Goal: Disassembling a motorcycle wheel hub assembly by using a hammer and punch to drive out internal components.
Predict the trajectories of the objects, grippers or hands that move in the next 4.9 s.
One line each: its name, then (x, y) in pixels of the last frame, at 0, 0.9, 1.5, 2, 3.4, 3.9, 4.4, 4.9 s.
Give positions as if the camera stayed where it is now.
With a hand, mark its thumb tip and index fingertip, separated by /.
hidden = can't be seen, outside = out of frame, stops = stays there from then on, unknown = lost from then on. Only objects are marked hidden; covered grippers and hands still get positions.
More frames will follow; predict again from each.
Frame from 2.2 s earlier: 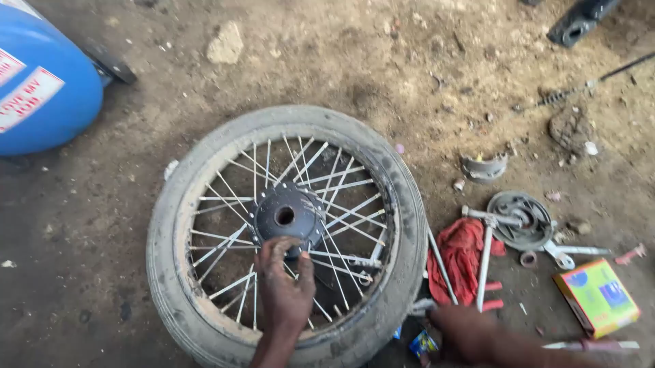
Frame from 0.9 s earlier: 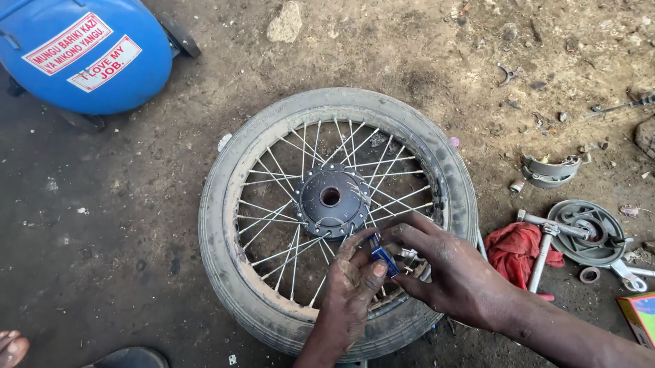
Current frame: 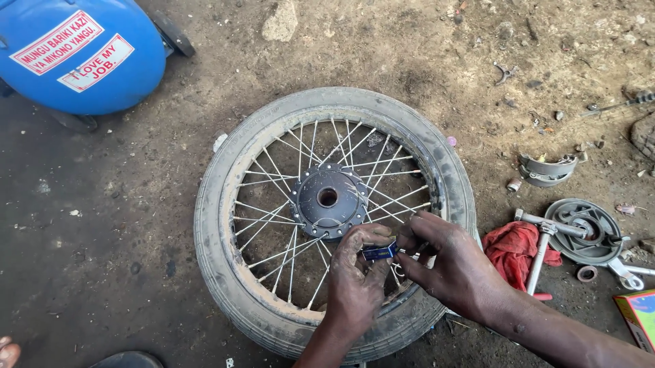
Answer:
small blue cardboard box: (379, 251) (370, 247) (374, 217) (369, 219) (372, 233) (473, 334) stops
wheel bearing: hidden hidden hidden hidden (410, 210) (382, 234) (384, 234) (381, 240)
clear plastic wrapper: hidden hidden hidden hidden (409, 209) (380, 230) (383, 230) (380, 236)
left hand: (389, 256)/(388, 246) (377, 245)/(371, 228) (386, 221)/(374, 201) (376, 217)/(370, 213) (375, 246)/(365, 223) (378, 235)/(370, 227) (378, 232)/(377, 222) (375, 236)/(380, 228)
right hand: (401, 258)/(410, 257) (385, 254)/(395, 248) (392, 228)/(406, 228) (389, 242)/(405, 236) (417, 204)/(392, 191) (385, 229)/(384, 225) (392, 223)/(402, 233) (387, 225)/(395, 231)

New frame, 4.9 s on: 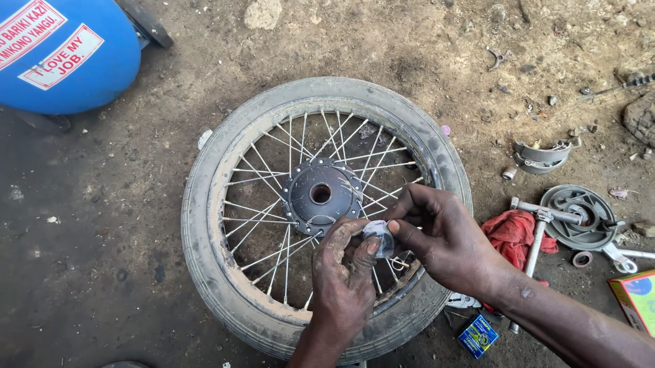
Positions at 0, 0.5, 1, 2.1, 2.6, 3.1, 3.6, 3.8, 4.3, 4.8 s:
wheel bearing: (378, 241) (389, 248) (375, 242) (378, 257) (382, 261) (389, 268) (376, 239) (370, 235) (373, 230) (374, 225)
clear plastic wrapper: (377, 236) (389, 243) (376, 237) (379, 251) (383, 255) (390, 261) (374, 233) (367, 230) (368, 226) (369, 221)
left hand: (372, 238)/(377, 227) (384, 241)/(387, 228) (369, 234)/(370, 225) (366, 242)/(374, 236) (370, 238)/(380, 241) (382, 244)/(394, 254) (359, 230)/(361, 227) (360, 230)/(361, 226) (381, 237)/(365, 220) (369, 233)/(372, 218)
right hand: (383, 224)/(392, 230) (393, 234)/(400, 235) (385, 235)/(385, 246) (384, 241)/(394, 253) (385, 241)/(396, 255) (388, 248)/(398, 257) (389, 230)/(402, 233) (378, 240)/(383, 235) (385, 234)/(399, 242) (377, 237)/(375, 216)

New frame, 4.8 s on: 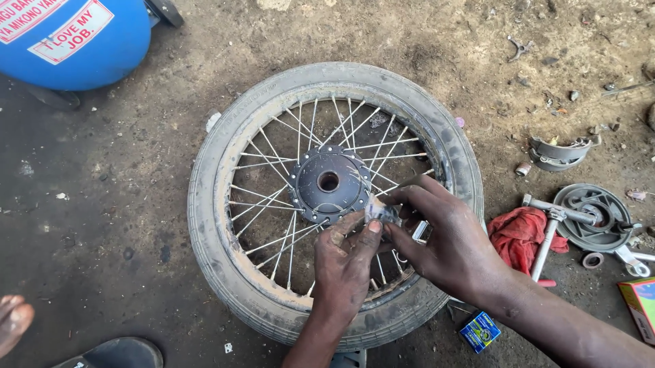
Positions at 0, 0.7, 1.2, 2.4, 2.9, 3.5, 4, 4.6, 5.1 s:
wheel bearing: (384, 215) (378, 219) (353, 230) (367, 247) (376, 250) (368, 240) (366, 247) (360, 248) (357, 254)
clear plastic wrapper: (379, 211) (378, 215) (353, 226) (370, 241) (379, 245) (370, 235) (369, 240) (363, 244) (359, 248)
steel rod punch: (494, 244) (494, 244) (494, 244) (494, 244) (494, 244) (508, 238) (497, 233) (464, 278) (464, 278)
grey brake shoe pair: (559, 154) (559, 154) (559, 154) (559, 154) (559, 154) (559, 154) (559, 154) (559, 154) (546, 150)
left hand: (379, 223)/(381, 208) (381, 227)/(385, 212) (345, 221)/(347, 216) (367, 231)/(365, 229) (376, 234)/(377, 232) (366, 226)/(367, 220) (367, 232)/(370, 230) (359, 235)/(365, 230) (355, 239)/(358, 236)
right hand: (386, 228)/(385, 206) (385, 224)/(388, 229) (381, 226)/(386, 243) (485, 201)/(483, 212) (490, 224)/(486, 229) (480, 224)/(489, 218) (485, 210)/(483, 199) (539, 167)/(535, 167) (537, 159)/(539, 157)

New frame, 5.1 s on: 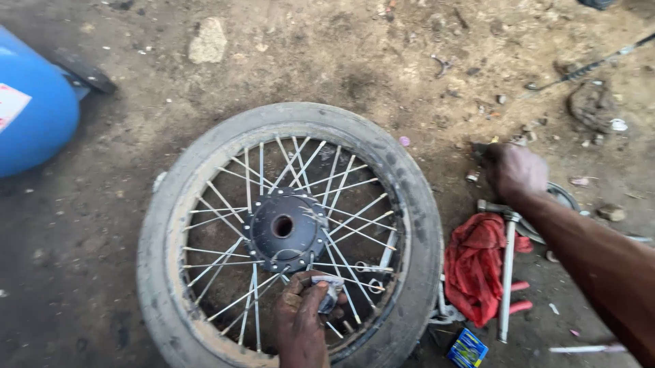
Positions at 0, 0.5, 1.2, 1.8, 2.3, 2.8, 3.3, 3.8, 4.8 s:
wheel bearing: (326, 297) (326, 283) (321, 265) (314, 263) (301, 272) (192, 293) (305, 268) (318, 268) (354, 345)
clear plastic wrapper: (327, 291) (326, 278) (320, 259) (312, 259) (301, 269) (196, 288) (311, 264) (320, 263) (329, 266)
small brass pin: hidden (433, 147) (334, 235) (323, 249) (320, 266) (324, 289) (452, 170) (446, 200) (446, 200)
left hand: (321, 283)/(325, 277) (317, 273)/(324, 262) (311, 255)/(312, 238) (306, 255)/(311, 237) (295, 260)/(295, 243) (191, 282)/(184, 273) (304, 268)/(304, 248) (307, 265)/(315, 247) (315, 265)/(324, 263)
right hand: (486, 164)/(488, 162) (459, 136)/(466, 137) (340, 248)/(328, 255) (326, 261)/(313, 250) (322, 281)/(342, 284) (335, 303)/(361, 309) (442, 181)/(449, 175) (327, 272)/(331, 277) (333, 262)/(328, 282)

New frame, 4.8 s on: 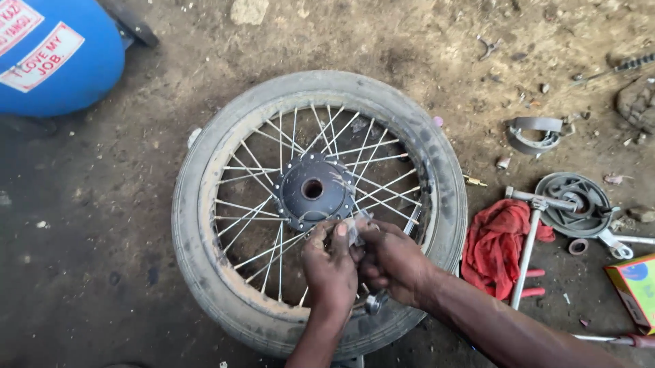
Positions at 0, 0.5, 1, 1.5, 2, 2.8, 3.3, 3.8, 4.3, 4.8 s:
wheel bearing: (372, 304) (372, 304) (335, 282) (350, 208) (311, 184) stops
clear plastic wrapper: (354, 230) (319, 245) (317, 248) (405, 310) hidden hidden hidden hidden hidden hidden
T-shaped steel hammer: (533, 222) (533, 222) (533, 222) (533, 222) (533, 222) (533, 222) (533, 222) (534, 215) (536, 152) (313, 192)
red rag: (497, 246) (497, 246) (497, 246) (497, 246) (497, 246) (497, 246) (497, 246) (497, 246) (489, 195) (424, 182)
left hand: (340, 228)/(348, 227) (309, 244)/(313, 243) (308, 258)/(298, 259) (395, 305)/(394, 304) (321, 221)/(320, 214) (311, 195)/(306, 184) (316, 196)/(303, 182) (317, 199)/(302, 177) (317, 200)/(302, 177) (301, 219)/(290, 176)
right hand: (358, 226)/(353, 244) (354, 277)/(355, 282) (340, 290)/(343, 285) (349, 211)/(346, 208) (312, 181)/(300, 179) (313, 186)/(314, 185) (416, 140)/(416, 144) (524, 211)/(544, 218) (527, 159)/(538, 149) (326, 204)/(323, 189)

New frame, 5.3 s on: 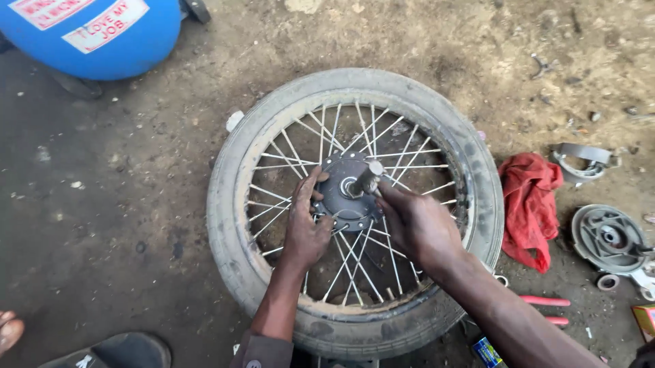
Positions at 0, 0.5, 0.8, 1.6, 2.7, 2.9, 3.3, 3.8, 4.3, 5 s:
T-shaped steel hammer: (375, 188) (357, 168) (367, 139) (361, 201) (397, 118) (397, 159) (476, 67) (433, 60) (382, 69) (535, 164)
left hand: (329, 227)/(321, 173) (329, 226)/(307, 168) (328, 225)/(308, 169) (327, 228)/(299, 172) (330, 223)/(302, 167) (332, 227)/(306, 169) (334, 226)/(314, 171) (336, 221)/(311, 169) (334, 228)/(306, 167) (327, 222)/(312, 170)
right hand: (387, 205)/(382, 196) (382, 192)/(367, 180) (380, 163)/(363, 130) (383, 221)/(361, 202) (403, 139)/(389, 112) (401, 185)/(390, 165) (457, 126)/(433, 84) (438, 107)/(412, 47) (402, 122)/(374, 77) (511, 187)/(534, 171)

